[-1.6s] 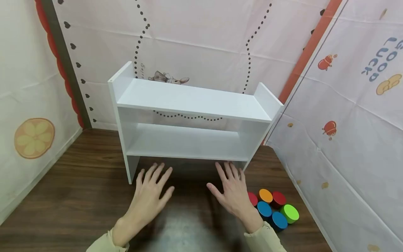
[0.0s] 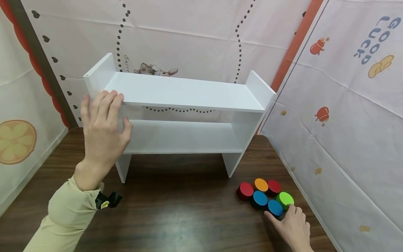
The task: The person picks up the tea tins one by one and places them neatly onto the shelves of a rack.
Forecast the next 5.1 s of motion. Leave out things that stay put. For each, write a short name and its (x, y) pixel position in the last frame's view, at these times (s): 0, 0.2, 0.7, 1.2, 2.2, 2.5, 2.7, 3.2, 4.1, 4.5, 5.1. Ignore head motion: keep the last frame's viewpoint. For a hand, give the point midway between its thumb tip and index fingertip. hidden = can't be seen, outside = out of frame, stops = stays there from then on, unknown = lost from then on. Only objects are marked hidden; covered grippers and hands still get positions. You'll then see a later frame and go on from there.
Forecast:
blue round tea tin: (274, 209) (274, 209) (274, 209) (277, 200) (257, 155) (252, 142) (248, 134) (237, 110) (202, 86) (193, 87) (189, 88)
right hand: (276, 213) (275, 215) (272, 209) (276, 200) (256, 156) (251, 143) (247, 135) (236, 110) (199, 85) (189, 86) (188, 84)

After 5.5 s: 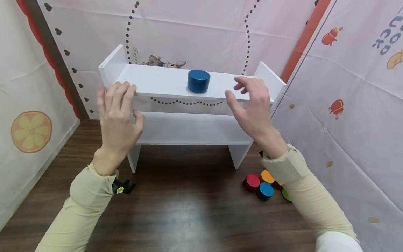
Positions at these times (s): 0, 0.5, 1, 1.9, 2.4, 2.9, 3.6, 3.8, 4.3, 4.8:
blue round tea tin: (265, 191) (265, 191) (265, 191) (265, 191) (266, 191) (270, 190) (269, 172) (268, 164) (263, 144) (259, 125)
right hand: (228, 85) (259, 129) (269, 162) (265, 190) (265, 192) (267, 190) (267, 170) (266, 163) (261, 143) (258, 122)

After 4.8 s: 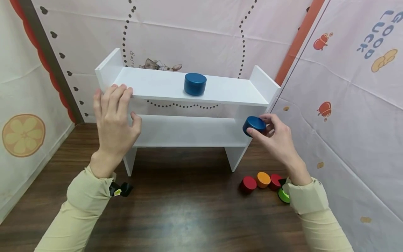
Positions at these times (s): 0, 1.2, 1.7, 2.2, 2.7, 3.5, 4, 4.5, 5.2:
blue round tea tin: (254, 127) (227, 86) (221, 87) stops
red round tea tin: (248, 185) (248, 185) (248, 185) (248, 185) (248, 185) (248, 185) (247, 183) (247, 183) (247, 171)
right hand: (254, 124) (226, 82) (220, 82) (239, 94) (251, 137) (249, 181) (245, 183) (245, 185) (245, 171)

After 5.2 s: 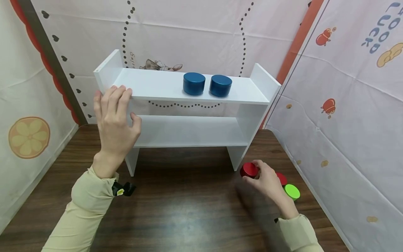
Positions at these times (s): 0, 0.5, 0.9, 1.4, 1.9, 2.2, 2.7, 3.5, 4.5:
red round tea tin: (249, 172) (252, 153) (253, 138) (253, 114) (250, 92) (247, 87) stops
right hand: (247, 171) (249, 154) (249, 137) (250, 113) (247, 91) (243, 85) (243, 85) (263, 129) (266, 181)

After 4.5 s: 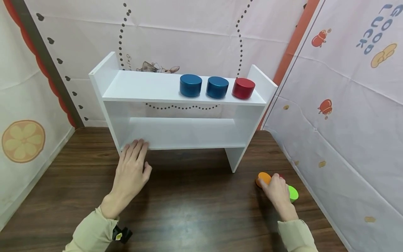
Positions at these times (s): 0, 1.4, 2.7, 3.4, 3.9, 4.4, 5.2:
orange round tea tin: (263, 180) (255, 169) (225, 136) (204, 129) (194, 132) stops
right hand: (264, 183) (253, 170) (223, 136) (201, 129) (191, 131) (194, 133) (266, 159)

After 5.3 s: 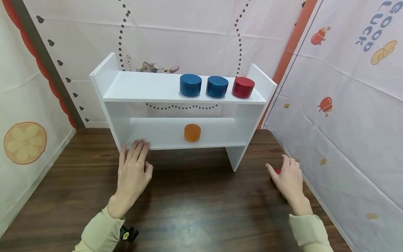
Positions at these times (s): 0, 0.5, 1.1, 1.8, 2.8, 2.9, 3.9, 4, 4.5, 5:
green round tea tin: (290, 191) (290, 191) (289, 192) (290, 183) (269, 159) (268, 158) (229, 137) (225, 135) (214, 132) (211, 133)
right hand: (273, 162) (287, 184) (287, 192) (287, 183) (266, 159) (264, 158) (223, 138) (220, 136) (209, 132) (211, 132)

